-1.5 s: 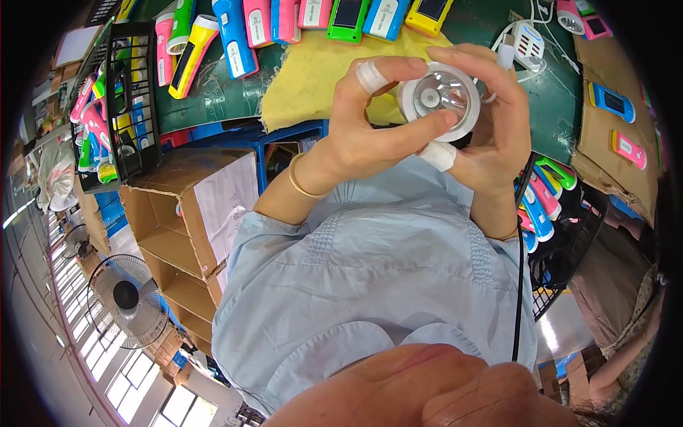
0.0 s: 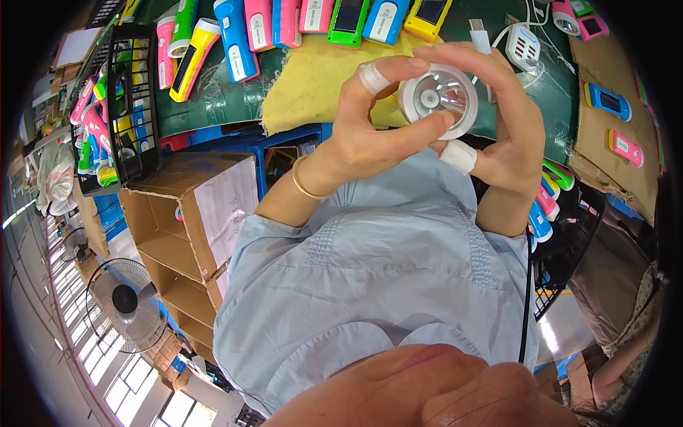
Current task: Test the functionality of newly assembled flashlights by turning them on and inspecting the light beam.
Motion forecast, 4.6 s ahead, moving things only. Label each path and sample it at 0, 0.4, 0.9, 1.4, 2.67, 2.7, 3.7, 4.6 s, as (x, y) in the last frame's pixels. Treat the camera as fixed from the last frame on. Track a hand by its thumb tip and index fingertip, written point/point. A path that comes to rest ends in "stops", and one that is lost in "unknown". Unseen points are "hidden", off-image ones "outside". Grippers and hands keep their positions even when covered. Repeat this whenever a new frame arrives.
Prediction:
blue and yellow flashlight: (438, 102) (440, 105) (446, 102) (427, 114) (434, 106) (434, 105) (438, 110) (445, 98)
white USB charging cable: (494, 43) (494, 42) (504, 39) (530, 73) (533, 70) (535, 69) (534, 77) (546, 68)
left hand: (432, 129)/(445, 122) (433, 126)/(449, 121) (445, 126)/(450, 105) (423, 131)/(439, 126) (417, 118)/(443, 119) (416, 117)/(443, 119) (428, 119)/(450, 120) (435, 134)/(443, 97)
right hand: (436, 135)/(442, 52) (448, 136)/(436, 59) (450, 138)/(443, 58) (426, 152)/(449, 77) (448, 134)/(453, 68) (450, 136)/(452, 70) (451, 144)/(458, 82) (456, 112)/(476, 62)

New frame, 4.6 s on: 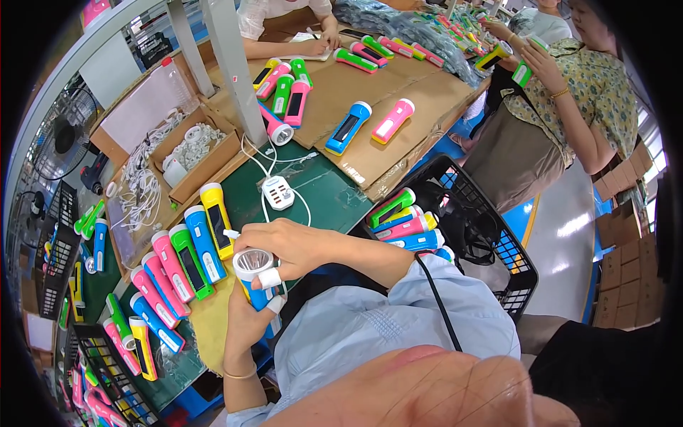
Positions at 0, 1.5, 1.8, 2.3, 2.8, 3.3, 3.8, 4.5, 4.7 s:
blue and yellow flashlight: (256, 282) (271, 293) (270, 291) (274, 294) (270, 300) (254, 275) (238, 286) (230, 266) (331, 138)
white USB charging cable: (265, 209) (265, 230) (265, 229) (266, 228) (269, 230) (252, 260) (239, 263) (238, 255) (235, 261)
left hand: (280, 300)/(265, 278) (287, 306)/(259, 284) (287, 304)/(261, 289) (293, 302)/(265, 290) (291, 303)/(263, 292) (273, 283)/(239, 270) (227, 273)/(225, 262) (178, 270)/(202, 243) (133, 235)/(133, 238)
right hand: (256, 286)/(241, 254) (252, 276)/(263, 272) (251, 274)/(264, 273) (252, 275)/(265, 275) (249, 281)/(262, 278) (246, 243)/(244, 249) (259, 288)/(260, 286) (244, 272)/(238, 266) (331, 151)/(329, 155)

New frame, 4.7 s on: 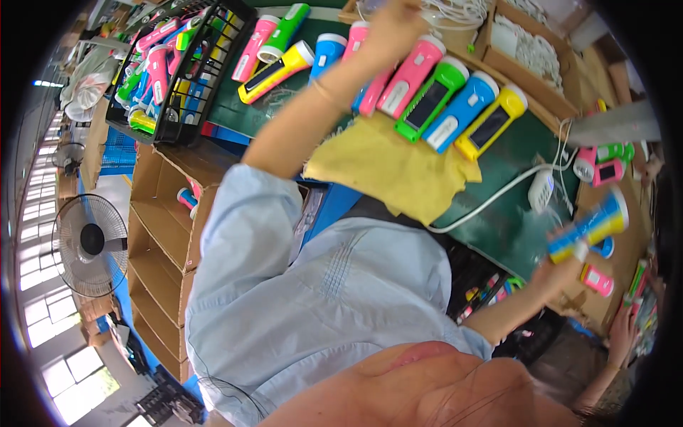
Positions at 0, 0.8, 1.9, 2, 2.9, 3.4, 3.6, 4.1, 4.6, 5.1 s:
blue and yellow flashlight: (588, 227) (575, 295) stops
blue and pink flashlight: hidden (403, 1) (462, 168) (460, 163) (443, 177) (448, 163) (467, 167) (456, 179) (453, 179) (467, 205)
white USB charging cable: (493, 199) (493, 199) (501, 189) (499, 189) (453, 229) (488, 210) (512, 209) (499, 191) (498, 194) (507, 195)
left hand: (417, 8)/(406, 6) (388, 18)/(414, 23) (474, 126)/(483, 139) (473, 129)/(479, 134) (468, 131)/(470, 132) (424, 91)/(450, 109) (423, 95)/(460, 114) (444, 140)/(461, 144) (453, 152)/(457, 139) (454, 181)/(461, 157)
right hand: (580, 235)/(573, 226) (526, 184)/(525, 157) (474, 202)/(471, 190) (479, 200)/(478, 187) (466, 193)/(465, 186) (421, 248)/(420, 241) (410, 232)/(427, 215) (425, 191)/(435, 181) (468, 202)/(456, 205) (481, 207)/(468, 211)

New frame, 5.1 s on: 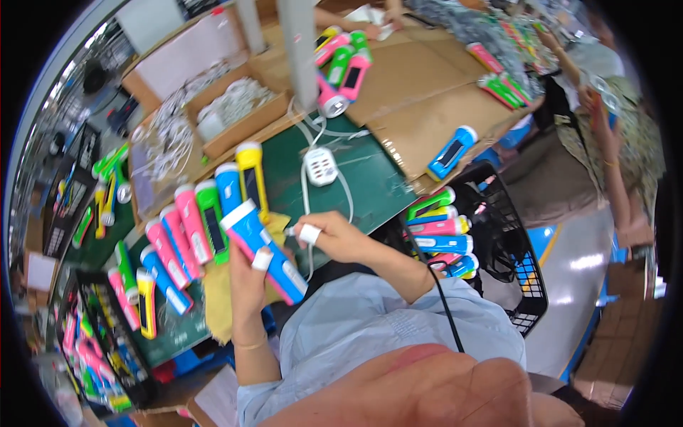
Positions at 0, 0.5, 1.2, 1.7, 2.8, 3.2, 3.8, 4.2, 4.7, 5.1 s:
blue and pink flashlight: (265, 253) (273, 239) (266, 240) (262, 239) (251, 243) (361, 126) (403, 108) stops
blue and green flashlight: hidden hidden hidden hidden hidden hidden (115, 197) (233, 244) (257, 261) (259, 248)
white USB charging cable: (306, 203) (304, 236) (310, 255) (303, 213) (302, 203) (324, 215) (324, 215) (298, 205) (317, 206) (319, 201)
left hand: (263, 246)/(257, 228) (287, 237)/(261, 214) (284, 236)/(245, 222) (227, 226)/(229, 209) (195, 242)/(235, 221) (176, 178)/(173, 176) (108, 190)/(93, 180) (198, 244)/(186, 194) (245, 242)/(252, 233) (239, 221)/(256, 215)
right hand: (298, 233)/(302, 244) (288, 221)/(296, 234) (272, 229)/(281, 227) (278, 250)/(266, 238) (262, 249)/(256, 233) (362, 140)/(355, 141) (350, 158)/(337, 149) (258, 239)/(252, 256) (305, 253)/(295, 240) (309, 241)/(302, 239)

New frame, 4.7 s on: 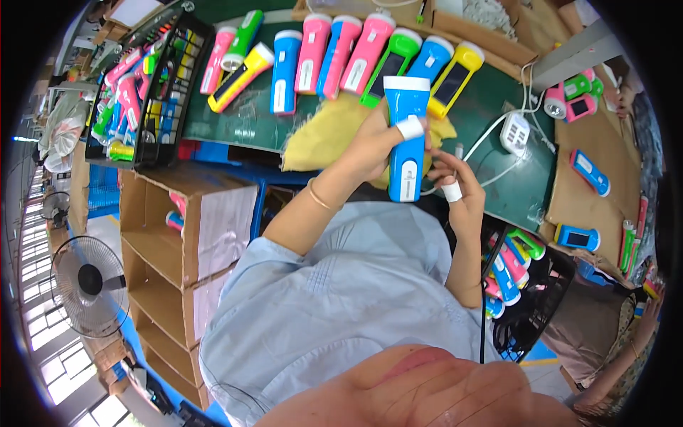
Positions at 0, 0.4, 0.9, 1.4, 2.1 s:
blue and green flashlight: (407, 139) (418, 130) (414, 55) (404, 124) (429, 190)
white USB charging cable: (473, 147) (475, 146) (450, 178) (485, 131) (473, 152)
left hand: (421, 115)/(425, 113) (429, 93)/(441, 103) (415, 48)/(376, 17) (400, 69)/(422, 85) (417, 207)/(436, 153)
right hand: (442, 174)/(442, 154) (451, 168)/(446, 160) (464, 143)/(459, 131) (429, 165)/(427, 154) (404, 173)/(418, 140)

